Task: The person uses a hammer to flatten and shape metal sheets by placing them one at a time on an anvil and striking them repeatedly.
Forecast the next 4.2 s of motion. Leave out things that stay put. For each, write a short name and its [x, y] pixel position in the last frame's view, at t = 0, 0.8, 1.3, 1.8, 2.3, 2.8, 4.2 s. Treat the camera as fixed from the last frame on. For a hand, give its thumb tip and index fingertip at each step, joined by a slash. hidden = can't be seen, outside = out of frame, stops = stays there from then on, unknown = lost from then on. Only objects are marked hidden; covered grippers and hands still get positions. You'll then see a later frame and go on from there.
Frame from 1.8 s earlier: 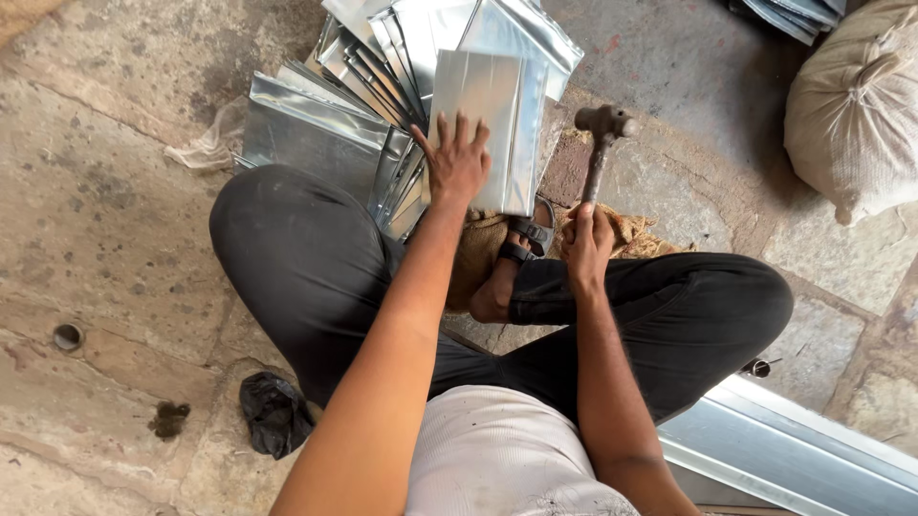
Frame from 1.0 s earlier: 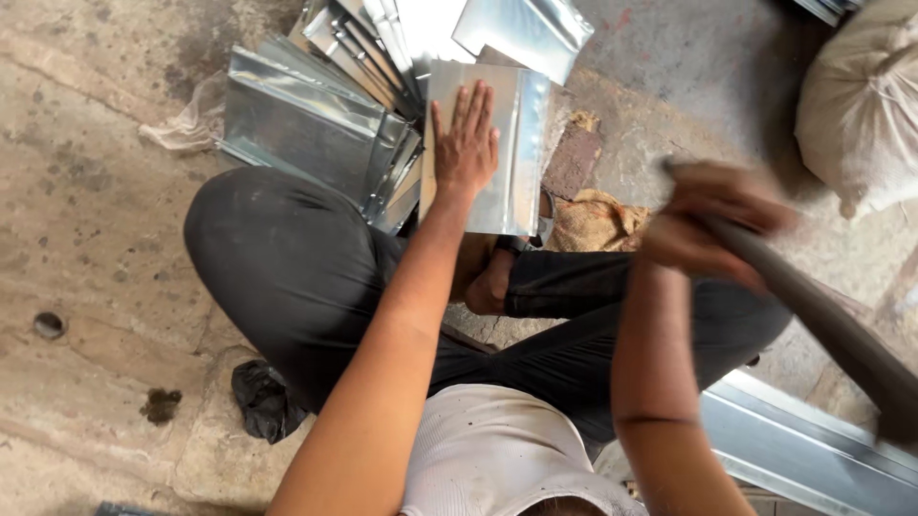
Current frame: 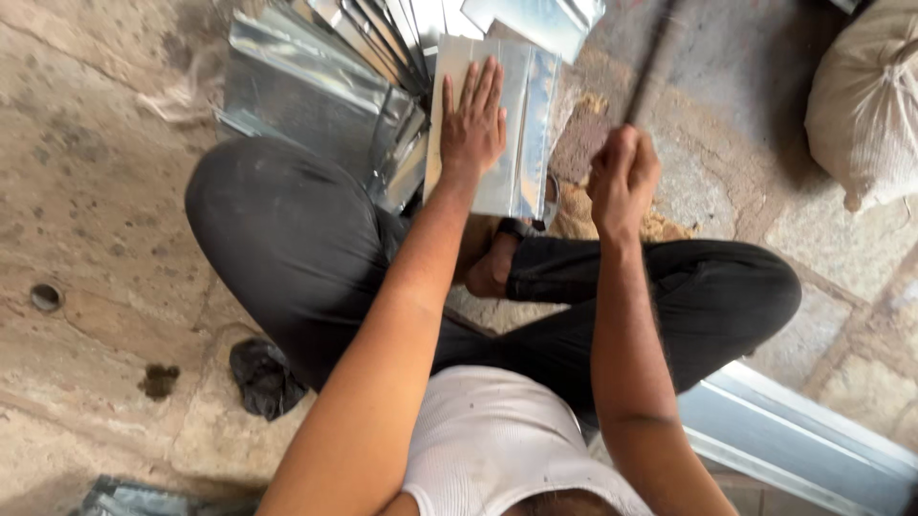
hammer: [648, 69] [626, 106] [558, 109] [585, 113] [563, 153] [558, 180] [558, 180]
creased metal sheet: [493, 126] [486, 129] [481, 131] [483, 131] [453, 110] [482, 122] [275, 7]
left hand: [500, 107]/[497, 64] [495, 113]/[490, 68] [494, 115]/[489, 71] [493, 112]/[487, 69] [443, 89]/[365, 70] [433, 58]/[413, 47] [311, 17]/outside
right hand: [626, 138]/[605, 155] [599, 150]/[577, 167] [561, 142]/[556, 170] [583, 158]/[570, 185] [534, 194]/[538, 207] [554, 163]/[536, 153] [622, 143]/[610, 138]

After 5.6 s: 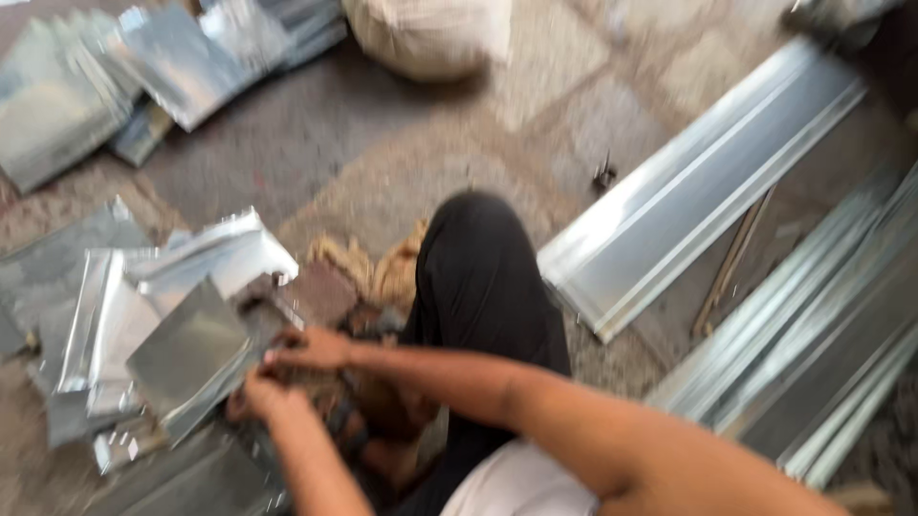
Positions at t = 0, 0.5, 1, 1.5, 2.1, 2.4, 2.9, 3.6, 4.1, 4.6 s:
creased metal sheet: [194, 358] [200, 358] [209, 377] [205, 386] [192, 391] [185, 397] [97, 444] outside outside outside
left hand: [262, 361]/[234, 384] [282, 331]/[286, 330] [196, 376]/[204, 374] [202, 436]/[214, 434] [197, 455]/[209, 455] [193, 455]/[204, 456] [86, 508]/[88, 507] outside outside outside
right hand: [270, 361]/[273, 342] [294, 320]/[291, 308] [296, 298]/[296, 296] [291, 297]/[295, 300] [285, 308]/[289, 311] [286, 308]/[292, 310] [288, 305]/[295, 306] [292, 322]/[293, 312] [290, 320]/[293, 303] [288, 322]/[286, 305]

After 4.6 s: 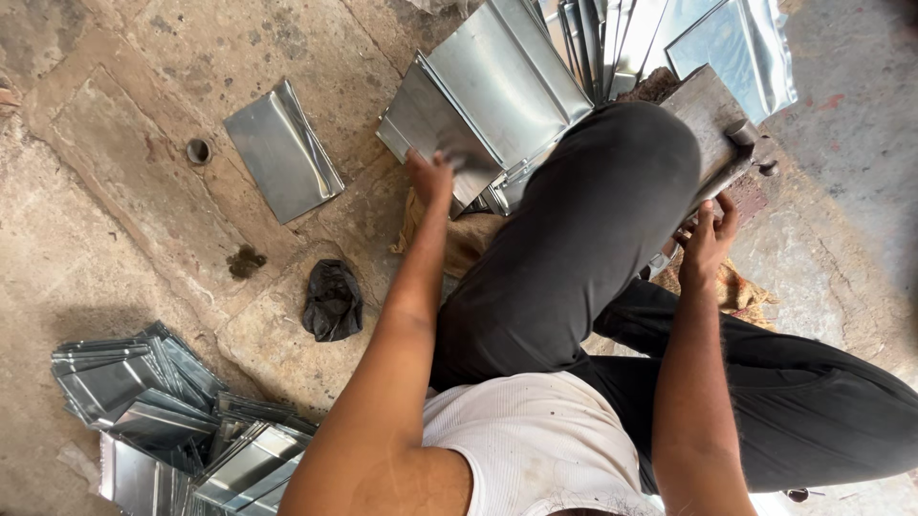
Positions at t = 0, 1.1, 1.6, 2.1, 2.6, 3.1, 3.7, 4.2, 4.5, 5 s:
hammer: [724, 175] [724, 175] [724, 175] [724, 175] [724, 175] [724, 175] [724, 175] [741, 214] [744, 200] [729, 202]
creased metal sheet: [435, 136] [440, 138] [384, 38] [531, 81] [699, 131] [717, 152] [672, 164] [664, 127] [679, 119] [665, 83]
left hand: [437, 155]/[410, 147] [409, 170]/[405, 172] [332, 64]/[302, 56] unknown
right hand: [707, 203]/[717, 195] [703, 209]/[720, 199] [709, 205]/[731, 202] [761, 198]/[732, 173] [695, 203]/[704, 186] [720, 215]/[736, 192] [686, 206]/[719, 210] [691, 217]/[704, 203] [683, 216]/[720, 199] [679, 212]/[698, 205]

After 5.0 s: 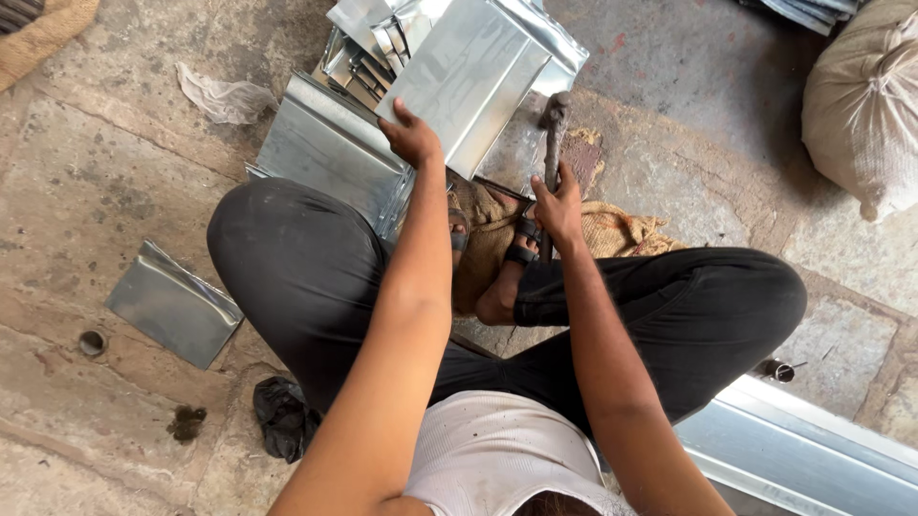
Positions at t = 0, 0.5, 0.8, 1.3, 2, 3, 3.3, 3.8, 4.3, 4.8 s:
hammer: [552, 158] [517, 199] [569, 164] [478, 178] [520, 150] [783, 279] [508, 178] [788, 292] [681, 114] [542, 187]
creased metal sheet: [465, 83] [475, 72] [475, 73] [470, 78] [478, 85] [480, 87] [478, 76] [483, 91] [479, 93] [469, 102]
left hand: [400, 104]/[386, 119] [422, 77]/[400, 95] [426, 80]/[395, 101] [418, 74]/[388, 81] [419, 79]/[393, 89] [425, 89]/[393, 99] [424, 83]/[387, 94] [429, 92]/[394, 105] [419, 102]/[399, 118] [409, 99]/[385, 104]
right hand: [537, 178]/[553, 163] [521, 209]/[514, 228] [562, 229]/[541, 232] [508, 200]/[504, 212] [536, 199]/[539, 223] [716, 270]/[674, 213] [529, 214]/[525, 236] [736, 278]/[688, 241] [639, 214]/[618, 229] [534, 217]/[535, 232]

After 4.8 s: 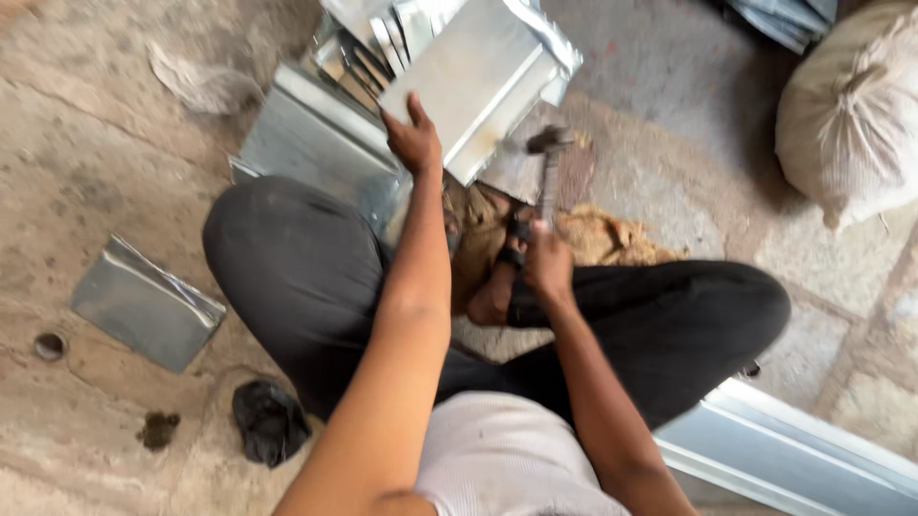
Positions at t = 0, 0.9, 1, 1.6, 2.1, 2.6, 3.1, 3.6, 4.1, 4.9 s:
hammer: [548, 186] [575, 158] [541, 169] [577, 159] [854, 236] [746, 142] [559, 158] [787, 210] [861, 198] [874, 178]
creased metal sheet: [472, 89] [485, 75] [486, 79] [484, 87] [484, 86] [483, 88] [473, 96] [466, 93] stops
left hand: [410, 82]/[382, 84] [433, 77]/[399, 76] [429, 75]/[397, 72] [427, 79]/[394, 86] [424, 83]/[386, 91] [422, 86]/[386, 94] [409, 86]/[379, 84] [410, 90]/[375, 96] [411, 84]/[379, 87] [405, 83]/[370, 91]
right hand: [533, 215]/[532, 230] [538, 197]/[534, 207] [532, 201]/[526, 223] [561, 180]/[549, 200] [840, 273]/[774, 193] [714, 189]/[665, 178] [554, 186]/[540, 206] [670, 161]/[640, 145] [910, 220]/[836, 175] [913, 221]/[849, 160]

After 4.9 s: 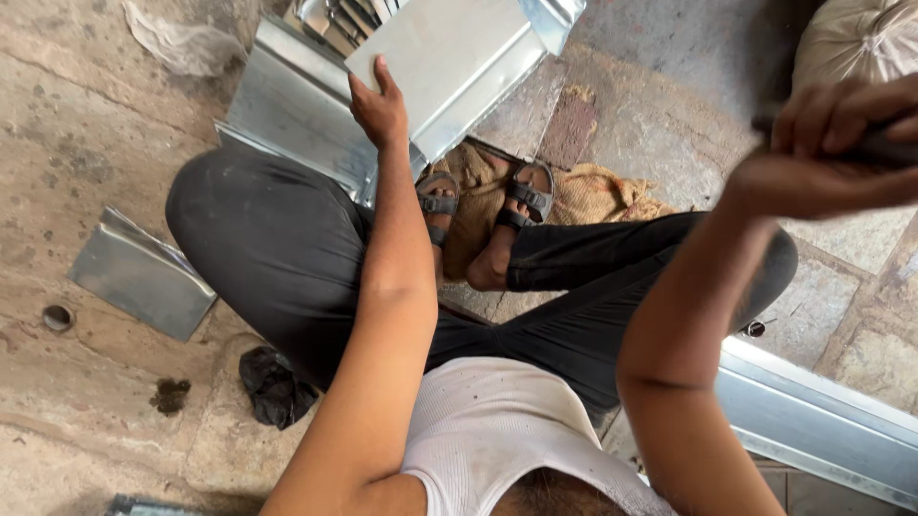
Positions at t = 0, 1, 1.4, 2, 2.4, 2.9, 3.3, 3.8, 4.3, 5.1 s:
hammer: [868, 146] [561, 97] [646, 71] [558, 118] [602, 110] [614, 92] [720, 74] [616, 85] [559, 107] [615, 90]
creased metal sheet: [446, 66] [442, 74] [446, 67] [451, 66] [483, 65] [438, 64] [463, 72] [454, 72] [450, 79] [463, 63]
left hand: [384, 62]/[350, 72] [376, 68]/[351, 80] [378, 68]/[359, 80] [384, 64]/[360, 80] [412, 67]/[374, 87] [382, 74]/[350, 88] [407, 75]/[366, 90] [401, 68]/[359, 83] [403, 73]/[358, 90] [409, 74]/[369, 87]
right hand: [909, 192]/[841, 127] [568, 135]/[555, 160] [613, 115]/[591, 112] [547, 151]/[545, 173] [585, 153]/[577, 156] [580, 139]/[565, 156] [674, 145]/[639, 142] [617, 144]/[587, 165] [560, 141]/[551, 164] [610, 160]/[590, 184]

